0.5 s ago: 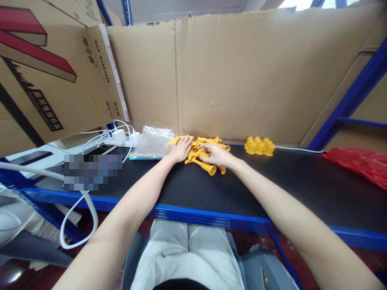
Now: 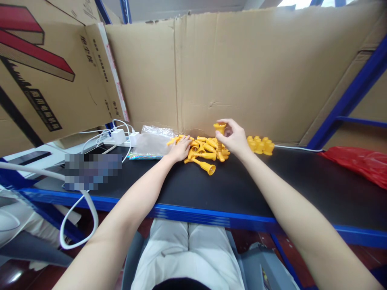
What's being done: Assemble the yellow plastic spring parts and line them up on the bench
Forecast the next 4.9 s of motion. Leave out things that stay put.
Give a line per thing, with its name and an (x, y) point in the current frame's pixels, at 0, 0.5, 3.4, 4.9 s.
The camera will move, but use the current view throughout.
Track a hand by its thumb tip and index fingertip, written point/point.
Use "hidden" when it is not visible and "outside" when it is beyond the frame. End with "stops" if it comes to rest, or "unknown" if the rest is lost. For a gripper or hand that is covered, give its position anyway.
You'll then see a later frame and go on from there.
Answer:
yellow flared corkscrew sleeve: (220, 132) (221, 129) (248, 152) (257, 149)
yellow T-handle corkscrew: (220, 153) (206, 136) (188, 136) (187, 135)
left hand: (190, 146)/(194, 142) (202, 143)/(202, 128) (186, 141)/(184, 137) (184, 140)/(184, 136)
right hand: (217, 132)/(217, 124) (216, 132)/(220, 123) (239, 145)/(251, 149) (256, 147)/(257, 145)

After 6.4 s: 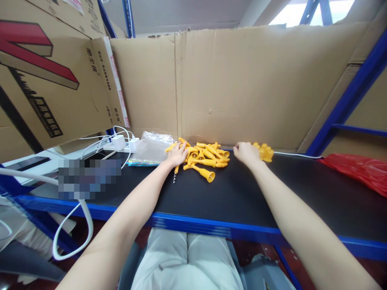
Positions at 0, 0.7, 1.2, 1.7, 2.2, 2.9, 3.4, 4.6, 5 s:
yellow T-handle corkscrew: (177, 169) (177, 169) (177, 169) (177, 169) (175, 166) (181, 154) stops
left hand: (186, 149)/(185, 143) (188, 150)/(190, 145) (186, 149)/(189, 146) (183, 155)/(183, 156) (180, 163)/(183, 158) (185, 150)/(183, 148) (186, 152)/(182, 149) (147, 148)/(134, 138) (144, 151)/(129, 143)
right hand: (235, 147)/(236, 149) (206, 157)/(206, 160) (205, 164)/(206, 161) stops

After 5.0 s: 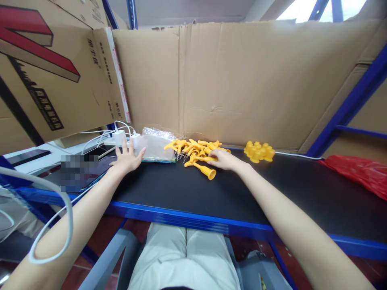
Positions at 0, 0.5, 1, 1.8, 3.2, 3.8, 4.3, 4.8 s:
left hand: (145, 147)/(130, 138) (164, 141)/(154, 125) (207, 147)/(206, 147) (200, 146)/(198, 145) (199, 153)/(199, 149) (200, 155)/(200, 150) (203, 155)/(199, 158) (201, 154)/(200, 156)
right hand: (207, 162)/(209, 160) (207, 162)/(208, 160) (209, 156)/(209, 153) (209, 149)/(208, 146) (212, 148)/(211, 147) (215, 149)/(213, 148) (218, 145)/(214, 144) (215, 147)/(212, 145)

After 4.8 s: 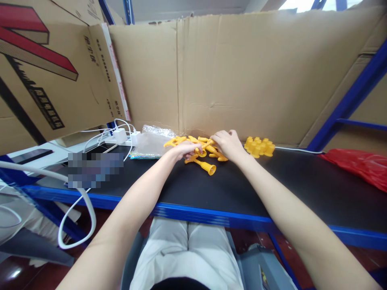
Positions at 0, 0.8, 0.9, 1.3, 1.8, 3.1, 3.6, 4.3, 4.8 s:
yellow flared corkscrew sleeve: (213, 142) (218, 144) (223, 144) (250, 130) hidden (269, 151) (266, 151) stops
yellow T-handle corkscrew: (197, 149) (197, 145) (196, 145) (194, 146) (194, 146) (186, 135) (182, 137) (182, 139) (185, 138)
left hand: (201, 150)/(200, 152) (196, 149)/(197, 144) (195, 148)/(196, 144) (190, 148)/(194, 144) (191, 147)/(193, 144) (184, 143)/(190, 134) (185, 145)/(188, 136) (188, 145)/(188, 146) (188, 146)/(191, 145)
right hand: (215, 142)/(212, 141) (221, 147)/(217, 143) (223, 148)/(222, 144) (244, 130)/(248, 129) unknown

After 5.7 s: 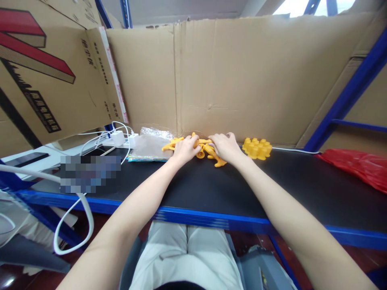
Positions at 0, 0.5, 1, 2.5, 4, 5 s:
yellow flared corkscrew sleeve: (209, 143) (209, 143) (207, 145) (235, 133) hidden (272, 154)
yellow T-handle corkscrew: (195, 140) (195, 144) (193, 148) (198, 144) (184, 137) (186, 138)
left hand: (198, 146)/(198, 141) (199, 148)/(198, 146) (197, 150)/(195, 152) (197, 147)/(195, 150) (191, 142)/(189, 136) (188, 149)/(191, 141)
right hand: (210, 143)/(210, 142) (211, 144)/(211, 144) (206, 147)/(205, 145) (232, 134)/(233, 130) unknown

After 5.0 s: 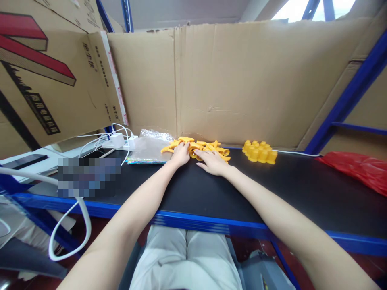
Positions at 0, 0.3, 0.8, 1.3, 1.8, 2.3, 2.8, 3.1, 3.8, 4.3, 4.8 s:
yellow T-handle corkscrew: hidden hidden (197, 152) (197, 152) (197, 152) (197, 152) (201, 168) (198, 154) (184, 150) hidden hidden
yellow corkscrew with sleeve: hidden hidden hidden (213, 148) (212, 145) (214, 144) (222, 141) (223, 141) (218, 141) (205, 138) (203, 144)
left hand: (187, 151)/(191, 143) (187, 151)/(190, 143) (190, 152)/(191, 145) (191, 152)/(193, 150) (193, 151)/(192, 145) (193, 150)/(193, 145) (197, 170)/(205, 169) (194, 156)/(201, 156) (182, 151)/(188, 145) (191, 147)/(195, 133) (193, 147)/(196, 140)
right hand: (198, 163)/(194, 152) (196, 160)/(194, 151) (199, 159)/(202, 154) (206, 151)/(207, 149) (214, 147)/(212, 144) (217, 140)/(217, 138) (226, 136)/(226, 135) (227, 136)/(227, 136) (224, 136)/(224, 136) (213, 141)/(217, 140) (208, 147)/(207, 141)

